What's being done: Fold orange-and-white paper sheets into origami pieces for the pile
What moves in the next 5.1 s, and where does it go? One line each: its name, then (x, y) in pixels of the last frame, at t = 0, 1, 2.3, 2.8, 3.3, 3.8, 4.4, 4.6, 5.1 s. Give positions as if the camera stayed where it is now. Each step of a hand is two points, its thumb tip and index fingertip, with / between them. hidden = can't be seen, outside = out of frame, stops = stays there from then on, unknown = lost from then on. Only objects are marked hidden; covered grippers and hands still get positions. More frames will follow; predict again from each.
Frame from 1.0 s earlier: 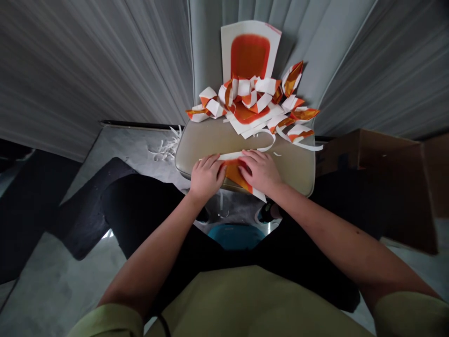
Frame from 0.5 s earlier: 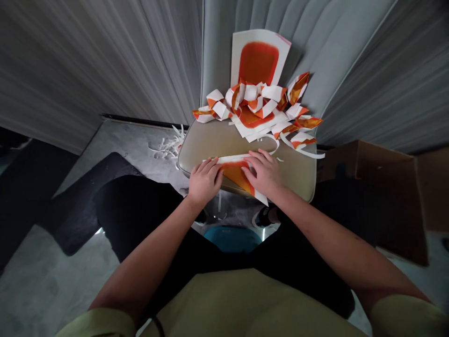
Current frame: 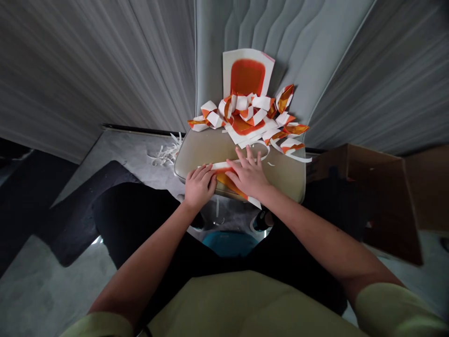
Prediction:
orange-and-white folded paper sheet: (229, 179) (233, 178) (233, 192) (236, 188) (244, 185) (236, 183) (225, 169) (225, 169) (220, 168)
left hand: (214, 175)/(216, 172) (202, 168)/(202, 164) (224, 171)/(225, 168) (222, 172)/(230, 166) (229, 182)/(236, 173) (228, 183)/(232, 169) (215, 178)/(211, 163) (221, 183)/(228, 174) (224, 182)/(225, 173)
right hand: (227, 173)/(227, 161) (242, 172)/(244, 158) (232, 182)/(230, 179) (229, 190)/(224, 192) (244, 174)/(239, 171) (244, 179)/(234, 181) (234, 187)/(230, 185) stops

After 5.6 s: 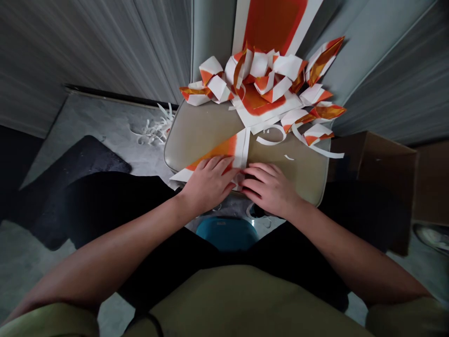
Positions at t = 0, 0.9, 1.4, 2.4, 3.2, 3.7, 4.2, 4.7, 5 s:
left hand: (233, 181)/(238, 169) (232, 187)/(237, 171) (231, 188)/(236, 173) (229, 184)/(236, 173) (226, 178)/(232, 166) (222, 179)/(226, 160) (221, 181)/(228, 164) stops
right hand: (243, 186)/(240, 185) (243, 185)/(241, 187) (243, 184)/(241, 186) (241, 186)/(239, 185) (239, 184)/(234, 179) (239, 187)/(235, 180) (241, 187)/(235, 181) (237, 157)/(233, 145) (238, 148)/(235, 138)

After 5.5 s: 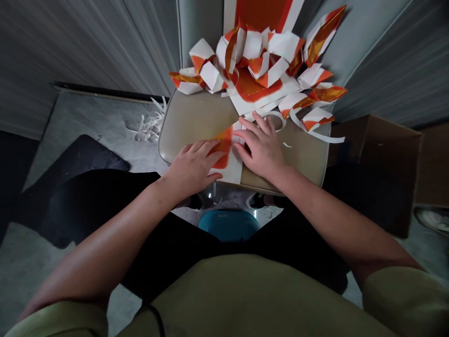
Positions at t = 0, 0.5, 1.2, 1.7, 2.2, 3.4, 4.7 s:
left hand: (219, 174)/(223, 154) (216, 173)/(224, 152) (222, 169)/(222, 153) (221, 169)/(222, 152) (223, 169)/(222, 153) (228, 176)/(224, 155) (229, 178)/(225, 154)
right hand: (238, 145)/(232, 137) (232, 174)/(228, 166) (236, 184)/(230, 173) (240, 177)/(234, 177) (239, 180)/(236, 181) stops

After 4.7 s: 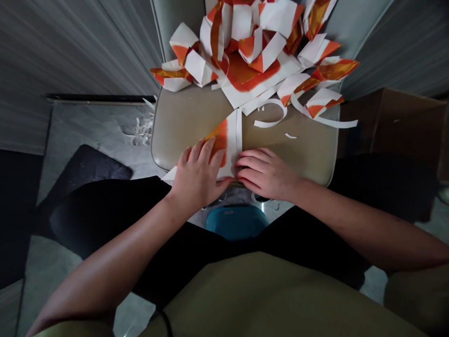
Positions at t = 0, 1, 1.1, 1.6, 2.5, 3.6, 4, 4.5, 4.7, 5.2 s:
white paper strip: hidden hidden hidden hidden (239, 142) (239, 142) (239, 141) (240, 139) (241, 138) (242, 127)
right hand: (239, 176)/(238, 177) (239, 179)/(237, 179) (238, 180)/(237, 180) (238, 179)/(236, 179) (242, 173)/(238, 175) (248, 161)/(246, 163) (245, 157)/(245, 159) (245, 140)/(245, 143) (246, 133)/(244, 134) (250, 110)/(251, 114)

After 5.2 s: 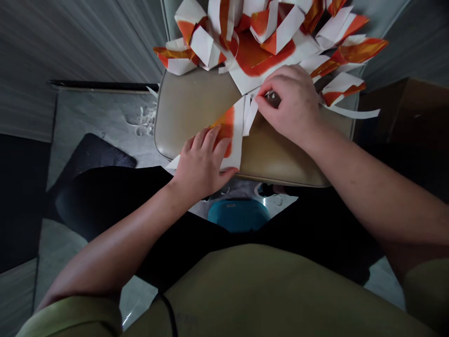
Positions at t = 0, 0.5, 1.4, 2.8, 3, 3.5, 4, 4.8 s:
orange-and-white folded paper sheet: (225, 137) (225, 138) (223, 140) (222, 140) (224, 141) (225, 141) (216, 140) (234, 157)
white paper strip: (250, 115) (252, 104) (273, 58) (300, 28) (250, 58) stops
left hand: (233, 167)/(228, 143) (232, 168)/(228, 143) (231, 169)/(227, 144) (232, 169)/(226, 144) (233, 169)/(226, 143) (237, 167)/(232, 139) (204, 164)/(193, 136) (220, 172)/(228, 164)
right hand: (258, 97)/(259, 101) (263, 70)/(262, 70) (295, 8)/(299, 6) (308, 36)/(307, 32) (278, 95)/(280, 90) (239, 152)/(235, 138) (240, 149)/(234, 138) (254, 150)/(244, 151)

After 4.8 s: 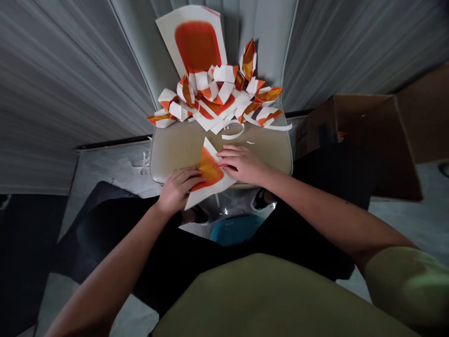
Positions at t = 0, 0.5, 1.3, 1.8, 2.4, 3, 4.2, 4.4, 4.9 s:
orange-and-white folded paper sheet: (209, 174) (214, 160) (211, 161) (209, 162) (207, 166) (207, 170) (203, 171) (204, 170) (203, 161)
left hand: (200, 187)/(206, 180) (209, 166)/(204, 153) (205, 165)/(204, 153) (203, 161)/(203, 154) (199, 163)/(201, 152) (196, 165)/(203, 154) (194, 169)/(188, 172) (194, 169)/(189, 175) (193, 158)/(190, 152)
right hand: (224, 166)/(217, 168) (224, 165)/(219, 167) (219, 163)/(213, 158) (217, 164)/(213, 161) (214, 162)/(209, 160) (213, 169)/(208, 162) (209, 168)/(204, 159) (209, 168)/(203, 159) (212, 151)/(216, 127)

